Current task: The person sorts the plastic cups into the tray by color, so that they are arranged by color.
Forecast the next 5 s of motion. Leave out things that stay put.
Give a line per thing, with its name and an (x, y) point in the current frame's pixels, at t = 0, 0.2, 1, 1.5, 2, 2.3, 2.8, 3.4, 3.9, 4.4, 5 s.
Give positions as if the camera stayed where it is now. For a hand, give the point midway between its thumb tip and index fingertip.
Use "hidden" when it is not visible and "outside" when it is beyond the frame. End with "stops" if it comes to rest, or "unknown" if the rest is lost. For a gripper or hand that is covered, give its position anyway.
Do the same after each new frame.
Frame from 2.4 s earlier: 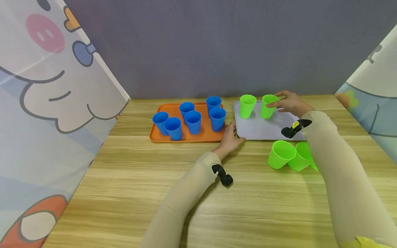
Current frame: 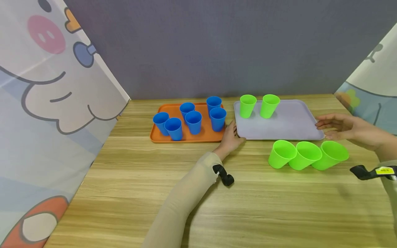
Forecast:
green plastic cup: (330, 155) (330, 155) (330, 155) (331, 155) (333, 148) (330, 141) (323, 133) (313, 122) (304, 112) (296, 106) (295, 109)
right hand: (328, 127) (335, 134) (340, 155) (339, 155) (342, 147) (340, 140) (333, 131) (323, 118) (314, 108) (303, 102) (295, 104)

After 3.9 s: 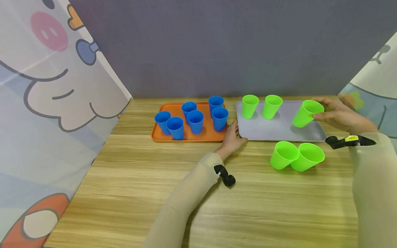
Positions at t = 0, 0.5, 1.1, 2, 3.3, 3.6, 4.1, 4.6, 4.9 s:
green plastic cup: (307, 113) (299, 107) stops
right hand: (317, 109) (306, 103) (298, 105) (299, 103) (327, 118) (325, 128) (320, 147) (318, 157) (317, 159)

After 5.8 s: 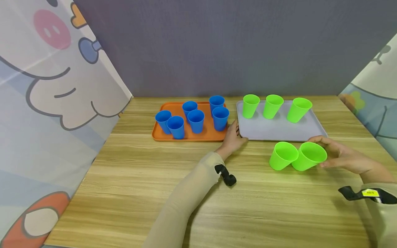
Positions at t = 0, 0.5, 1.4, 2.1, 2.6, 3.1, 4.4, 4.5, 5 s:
green plastic cup: (310, 156) (310, 145) (303, 127) (295, 120) (292, 121) stops
right hand: (318, 156) (319, 145) (312, 125) (302, 118) (298, 119) (296, 119) (315, 122) (316, 124) (311, 133)

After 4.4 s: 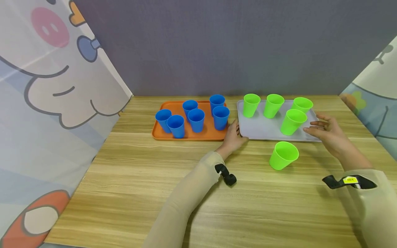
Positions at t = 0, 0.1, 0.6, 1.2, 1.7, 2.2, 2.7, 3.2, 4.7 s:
green plastic cup: (283, 156) (283, 156) (283, 156) (283, 156) (283, 156) (283, 155) (283, 154) (279, 144) (265, 124)
right hand: (316, 122) (316, 124) (312, 133) (299, 144) (293, 154) (290, 156) (290, 153) (287, 142) (271, 120)

